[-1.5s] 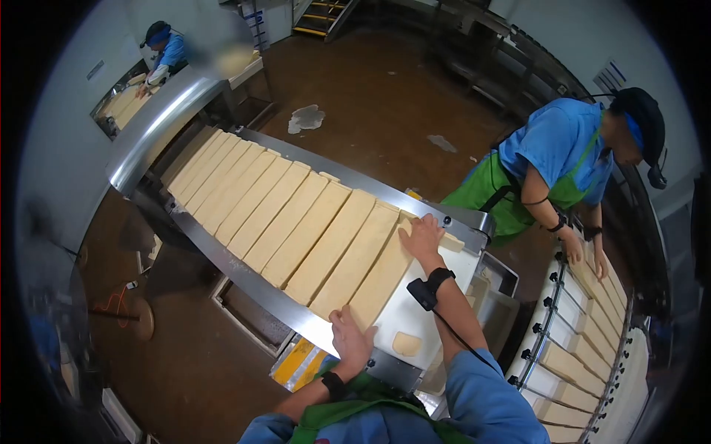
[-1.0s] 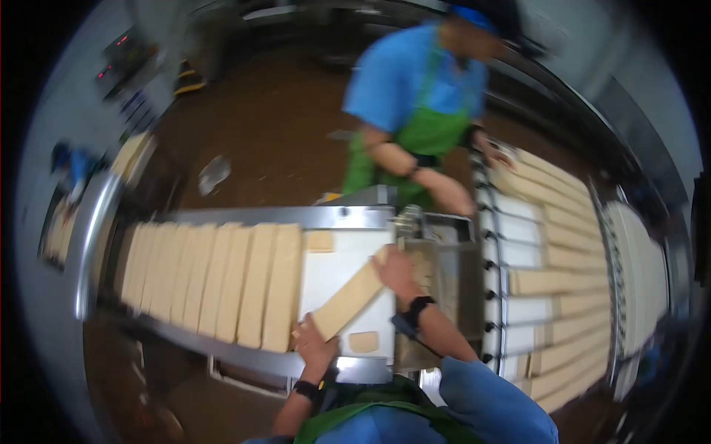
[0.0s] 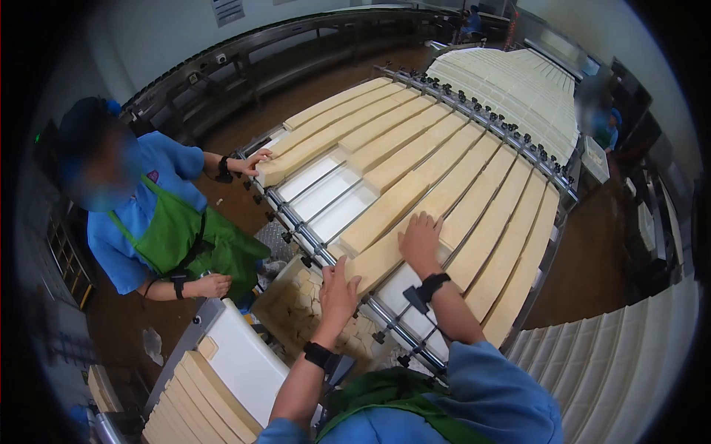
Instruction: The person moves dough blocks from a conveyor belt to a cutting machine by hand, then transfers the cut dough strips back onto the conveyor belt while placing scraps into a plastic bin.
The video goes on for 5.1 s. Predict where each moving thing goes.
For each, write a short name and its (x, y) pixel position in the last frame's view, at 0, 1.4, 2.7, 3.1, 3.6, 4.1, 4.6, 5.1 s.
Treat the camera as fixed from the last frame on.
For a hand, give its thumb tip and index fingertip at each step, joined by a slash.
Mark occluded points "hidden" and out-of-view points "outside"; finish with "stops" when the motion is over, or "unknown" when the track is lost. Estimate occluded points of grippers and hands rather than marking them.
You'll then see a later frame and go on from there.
long dough block: (389, 251) (400, 244) (412, 228) (419, 224) stops
long dough block: (207, 404) (207, 404) (207, 404) (207, 404) (207, 404) (232, 385) (240, 381) (256, 370)
left hand: (358, 281)/(344, 258) (301, 387)/(300, 380) (318, 395)/(309, 385) (315, 396)/(307, 386) (261, 423)/(256, 418) (253, 430)/(238, 436) (257, 427)/(236, 431) (260, 418)/(232, 417)
right hand: (401, 233)/(416, 218) (351, 290)/(348, 283) (353, 285)/(345, 281) (351, 286)/(346, 280) (357, 281)/(340, 257) (282, 315)/(267, 298) (195, 364)/(187, 354) (213, 343)/(202, 328)

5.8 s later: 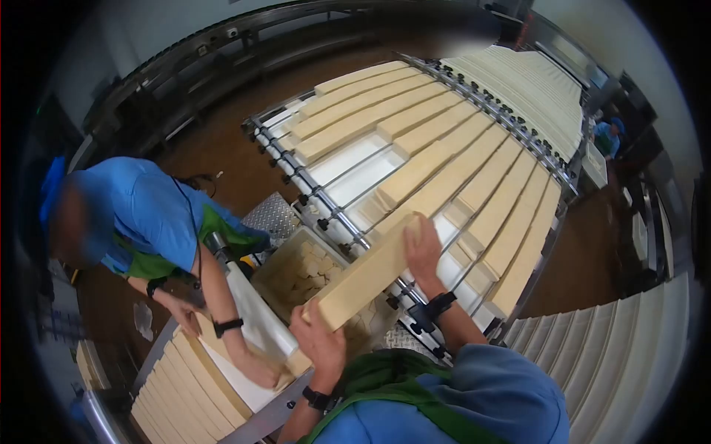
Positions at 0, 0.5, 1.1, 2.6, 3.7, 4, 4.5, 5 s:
long dough block: (364, 275) (421, 251) (450, 230) (450, 230) (456, 219) (463, 213) (463, 210) (455, 214)
long dough block: (182, 407) (182, 407) (182, 407) (182, 407) (182, 407) (182, 407) (182, 407) (207, 381)
left hand: (338, 323)/(311, 300) (403, 284)/(388, 256) (403, 267)/(404, 238) (338, 353)/(335, 346) (347, 363)/(343, 353) (334, 368)/(333, 357) (298, 396)/(296, 386) (238, 416)/(226, 424)
right hand: (405, 228)/(416, 214) (434, 215)/(450, 213) (412, 261)/(424, 238) (396, 276)/(394, 268) (397, 272)/(389, 266) (398, 271)/(391, 265) (392, 273)/(386, 247) (215, 394)/(195, 386)

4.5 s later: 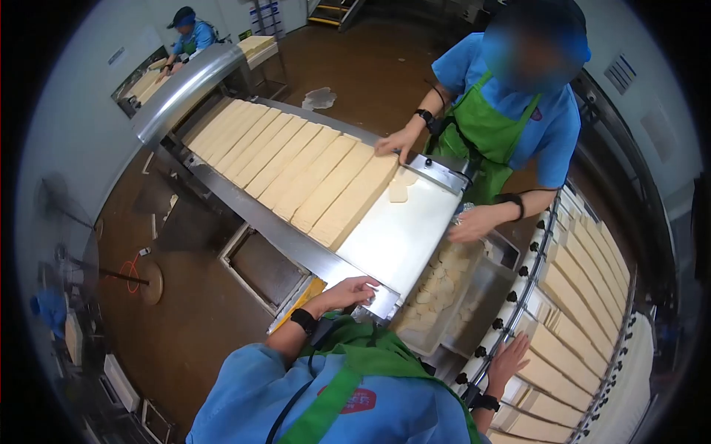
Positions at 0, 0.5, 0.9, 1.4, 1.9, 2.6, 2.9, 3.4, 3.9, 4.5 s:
long dough block: (333, 186) (332, 181) (333, 183) (339, 184) (384, 220) (515, 382) (512, 391) (531, 403) (536, 399) (534, 396)
left hand: (372, 292)/(378, 286) (314, 227)/(297, 214) (320, 229)/(302, 207) (326, 231)/(308, 209) (343, 241)/(342, 206) (471, 374)/(498, 351) (490, 381)/(507, 365) (502, 388)/(517, 375) (490, 368)/(516, 363) (435, 320)/(440, 307)
right hand: (504, 344)/(523, 332) (360, 207)/(363, 183) (356, 159)/(367, 150) (363, 158)/(377, 146) (421, 219)/(436, 224) (537, 393)/(543, 397) (530, 384)/(529, 393) (521, 393)/(535, 400) (490, 382)/(513, 375) (488, 377)/(497, 372)

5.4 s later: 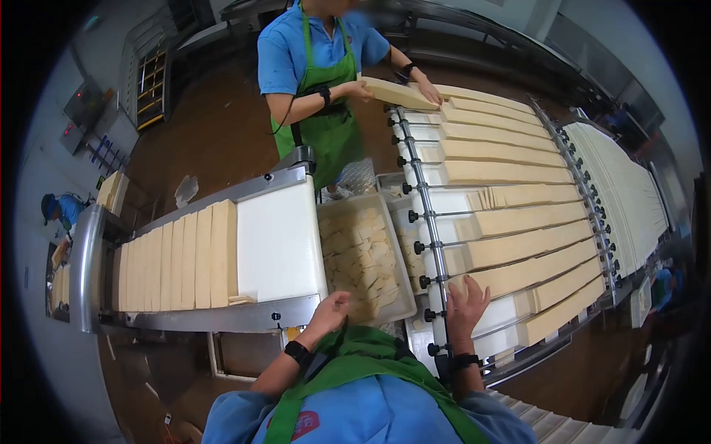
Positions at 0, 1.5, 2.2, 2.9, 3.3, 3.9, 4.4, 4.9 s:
long dough block: (223, 253) (239, 250) (248, 252) (292, 243) (447, 289) (471, 320) (498, 313) (510, 305)
small dough scrap: hidden hidden hidden hidden hidden hidden (459, 319) (404, 285)
left hand: (348, 305)/(348, 296) (240, 302)/(218, 298) (245, 286)/(221, 282) (269, 278)/(250, 256) (396, 305)/(402, 268) (448, 330)/(448, 309) (464, 326)/(472, 299) (399, 289)/(402, 260)
right hand: (449, 296)/(451, 286) (315, 253)/(305, 237) (232, 212)/(232, 194) (315, 215)/(332, 204) (507, 283)/(519, 286) (517, 294)/(529, 296) (488, 319)/(509, 304) (456, 332)/(480, 307)

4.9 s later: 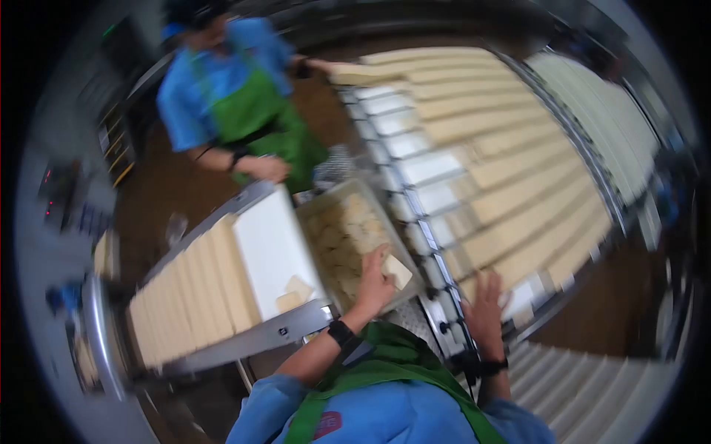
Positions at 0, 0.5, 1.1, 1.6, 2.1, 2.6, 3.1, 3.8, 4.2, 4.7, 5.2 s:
long dough block: (235, 272) (245, 271) (256, 271) (282, 256) (325, 244) (499, 317) (514, 308) (535, 292) (541, 280) (550, 255) (550, 255)
long dough block: (213, 283) (213, 283) (213, 283) (213, 283) (213, 283) (213, 283) (213, 283) (213, 283) (213, 283) (254, 265) (264, 267)
small dough scrap: hidden hidden hidden hidden hidden hidden (473, 334) (429, 293) hidden hidden hidden
left hand: (391, 276)/(386, 246) (256, 322)/(233, 324) (261, 314)/(234, 315) (269, 302)/(240, 292) (305, 289)/(281, 266) (457, 357)/(462, 320) (480, 332)/(478, 301) (423, 303)/(430, 260) (346, 277)/(335, 252) (269, 315)/(242, 317) (272, 311)/(243, 309)
right hand: (463, 304)/(482, 273) (263, 258)/(254, 239) (220, 242)/(219, 227) (265, 213)/(272, 196) (351, 212)/(369, 191) (547, 284)/(551, 279) (528, 296)/(540, 284) (477, 331)/(490, 304) (476, 331)/(487, 301) (272, 246)/(262, 229) (226, 235)/(218, 215)

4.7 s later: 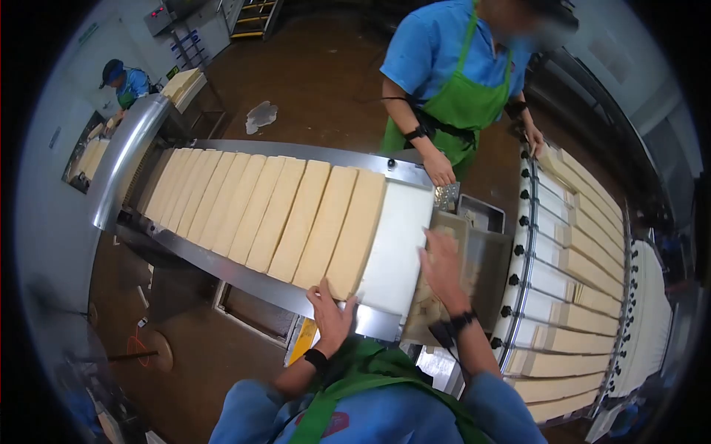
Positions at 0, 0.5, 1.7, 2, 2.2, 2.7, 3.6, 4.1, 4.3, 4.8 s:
long dough block: (357, 233) (365, 243) (510, 267) (526, 271) (524, 271) (531, 275) (537, 277) (537, 280) (548, 280) (559, 286)
small dough scrap: hidden hidden hidden hidden hidden hidden (542, 267) (519, 263) (508, 261) (477, 254)
left hand: (353, 299)/(323, 279) (358, 297)/(329, 273) (492, 279)/(512, 254) (527, 279)/(547, 255) (530, 282)/(547, 257) (541, 289)/(555, 260) (544, 270)/(545, 247) (540, 270)/(548, 249) (540, 274)/(548, 251) (476, 273)/(480, 249)
right hand: (421, 252)/(426, 231) (360, 189)/(368, 165) (574, 270)/(583, 272) (575, 275)/(577, 282) (568, 274)/(571, 286) (573, 278)/(581, 289) (579, 285)/(592, 292) (571, 277)/(588, 278) (536, 275)/(554, 263) (533, 266)/(551, 254)

